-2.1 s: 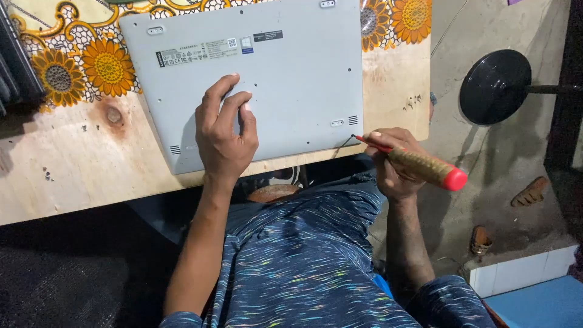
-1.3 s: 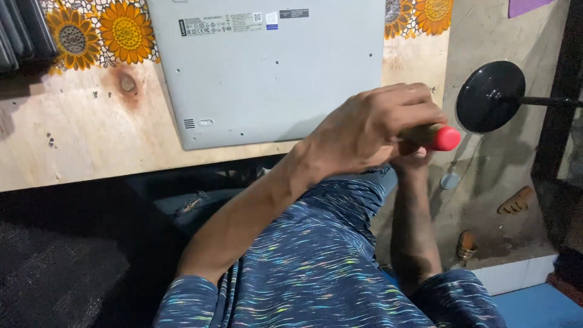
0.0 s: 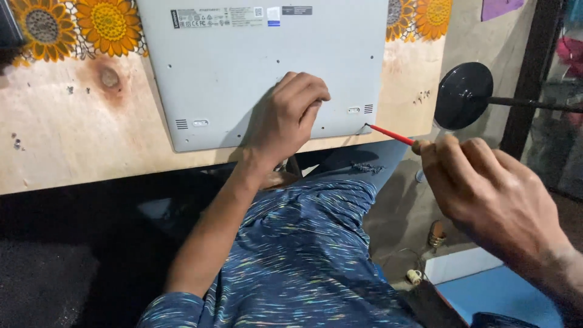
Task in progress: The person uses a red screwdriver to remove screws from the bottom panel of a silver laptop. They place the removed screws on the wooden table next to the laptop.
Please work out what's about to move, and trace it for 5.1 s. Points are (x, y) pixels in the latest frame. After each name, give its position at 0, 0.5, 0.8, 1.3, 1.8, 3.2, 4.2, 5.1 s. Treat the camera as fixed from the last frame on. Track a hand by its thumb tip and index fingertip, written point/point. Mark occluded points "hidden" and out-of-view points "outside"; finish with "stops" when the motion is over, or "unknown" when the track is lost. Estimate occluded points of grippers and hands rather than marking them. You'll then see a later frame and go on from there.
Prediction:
red screwdriver: (421, 147) (416, 152) (404, 155) (420, 147) (405, 159) (407, 148) (397, 86) (397, 88)
left hand: (314, 98)/(325, 100) (308, 103)/(318, 102) (307, 104)/(318, 103) (309, 109)/(318, 105) (310, 110)/(319, 105) (318, 143)/(330, 114) (65, 118)/(53, 106) (72, 122)/(78, 123)
right hand: (446, 163)/(434, 143) (402, 171)/(423, 138) (414, 158)/(414, 153) (411, 145)/(415, 149) (413, 168)/(408, 159) (395, 158)/(406, 137) (387, 90)/(399, 85) (386, 92)/(402, 86)

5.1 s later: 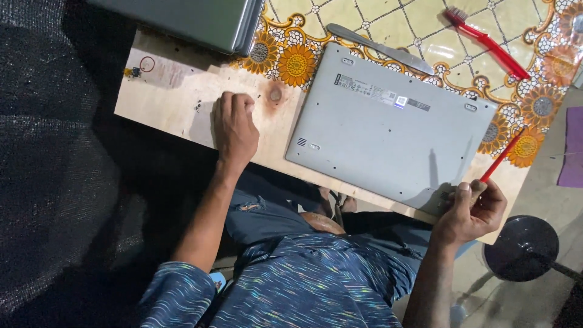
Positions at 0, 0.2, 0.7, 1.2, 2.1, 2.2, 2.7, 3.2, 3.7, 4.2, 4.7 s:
red screwdriver: (480, 185) (478, 185) (481, 176) (488, 167) (490, 169) (489, 169) (487, 169) (488, 160) (487, 170) (387, 155) (393, 170)
left hand: (247, 105)/(250, 107) (248, 117)/(251, 113) (248, 116)/(254, 112) (249, 114)/(253, 113) (239, 127)/(241, 138) (252, 166)/(258, 175) (298, 208)/(294, 219) (320, 231)/(311, 240) (317, 154)/(314, 161) (299, 137)/(304, 138) (304, 142)/(308, 131)
right hand: (469, 185)/(486, 185) (469, 185)/(486, 182) (471, 175)/(487, 169) (478, 167)/(493, 161) (480, 170)/(487, 162) (479, 170)/(488, 162) (476, 169)/(482, 163) (476, 165)/(480, 158) (483, 176)/(481, 169) (380, 166)/(398, 143) (402, 183)/(426, 167)

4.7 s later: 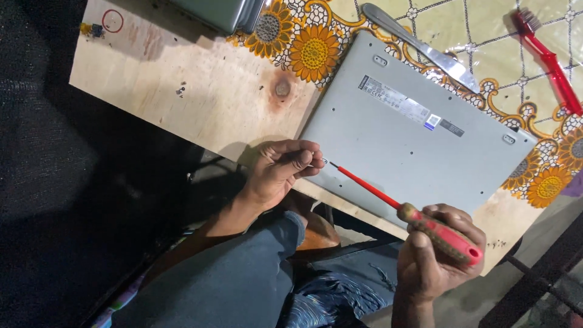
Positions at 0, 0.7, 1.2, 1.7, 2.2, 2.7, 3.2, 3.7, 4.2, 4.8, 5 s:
red screwdriver: (410, 214) (388, 216) (372, 217) (391, 204) (397, 194) (396, 195) (390, 195) (390, 189) (416, 160) (456, 69) (452, 60)
small black screw: hidden hidden hidden (316, 146) (315, 142) (313, 146) (310, 145) (315, 137) (337, 112) (368, 44) (365, 39)
left hand: (309, 160)/(316, 146) (306, 161)/(310, 150) (304, 159)/(304, 147) (303, 153)/(304, 133) (310, 150)/(316, 135) (306, 146)/(315, 141) (301, 144)/(312, 138) (298, 138)/(310, 126) (299, 128)/(312, 122) (340, 75)/(350, 68) (342, 60)/(359, 44)
right hand: (419, 234)/(451, 221) (399, 241)/(430, 226) (376, 240)/(410, 232) (401, 228)/(432, 216) (412, 217)/(441, 203) (412, 219)/(439, 201) (402, 216)/(434, 202) (398, 211)/(436, 196) (427, 185)/(471, 170) (476, 80)/(520, 62) (473, 64)/(510, 41)

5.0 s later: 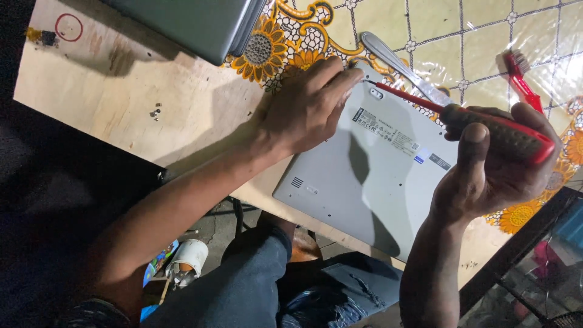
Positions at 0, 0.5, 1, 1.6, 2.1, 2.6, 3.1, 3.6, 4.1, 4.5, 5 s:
red screwdriver: (457, 117) (460, 111) (450, 116) (445, 115) (453, 116) (452, 117) (451, 117) (451, 113) (451, 114) (446, 114) (437, 106)
left hand: (339, 93)/(358, 77) (341, 87)/(360, 71) (327, 92)/(358, 71) (325, 91)/(361, 71) (324, 90)/(363, 70) (327, 89)/(364, 71) (321, 93)/(362, 70) (325, 89)/(360, 73) (327, 89)/(361, 71) (328, 89)/(361, 71) (333, 95)/(361, 71)
right hand: (480, 128)/(517, 107) (479, 123)/(520, 111) (459, 129)/(506, 115) (454, 127)/(501, 115) (467, 128)/(511, 118) (467, 130)/(511, 119) (464, 132)/(512, 120) (461, 128)/(511, 114) (464, 127)/(511, 115) (459, 125)/(505, 113) (424, 108)/(527, 120)

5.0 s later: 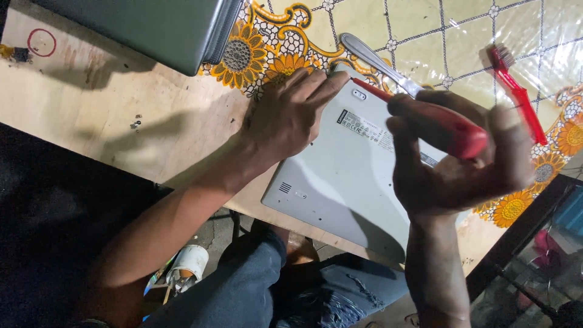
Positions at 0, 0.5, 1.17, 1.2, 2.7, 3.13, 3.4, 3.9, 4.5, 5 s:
red screwdriver: (412, 109) (402, 101) (405, 73) (404, 75) (417, 76) (415, 79) (412, 79) (419, 67) (420, 63) (423, 85)
right hand: (401, 111)/(500, 122) (454, 140)/(462, 117) (420, 83)/(424, 67) (413, 86)/(404, 75) (431, 92)/(493, 69) (419, 90)/(502, 77) (415, 86)/(491, 74) (474, 80)/(517, 49) (439, 63)/(528, 42) (438, 87)/(498, 78)

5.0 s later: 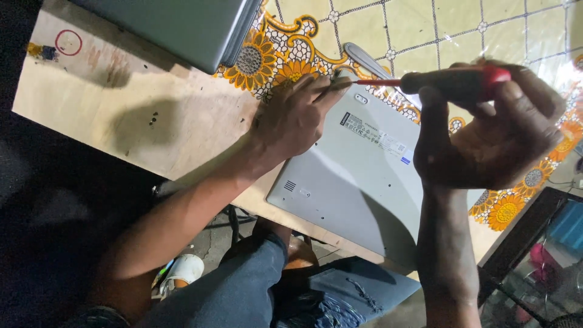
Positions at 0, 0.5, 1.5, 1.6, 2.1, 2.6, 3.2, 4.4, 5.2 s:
red screwdriver: (421, 83) (426, 82) (418, 55) (419, 55) (445, 61) (432, 77) (449, 79) hidden hidden
left hand: (317, 99)/(347, 77) (320, 96)/(346, 79) (319, 101)/(346, 78) (317, 99)/(346, 77) (327, 89)/(347, 80) (321, 95)/(344, 82) (327, 82)/(342, 72) (349, 60)/(361, 56) (341, 56)/(356, 65)
right hand: (435, 84)/(485, 76) (441, 84)/(503, 88) (460, 38)/(497, 30) (460, 55)/(507, 24) (489, 57)/(549, 39) (463, 75)/(525, 62) (494, 81)/(566, 74) (341, 129)/(370, 89) (349, 138)/(366, 113)

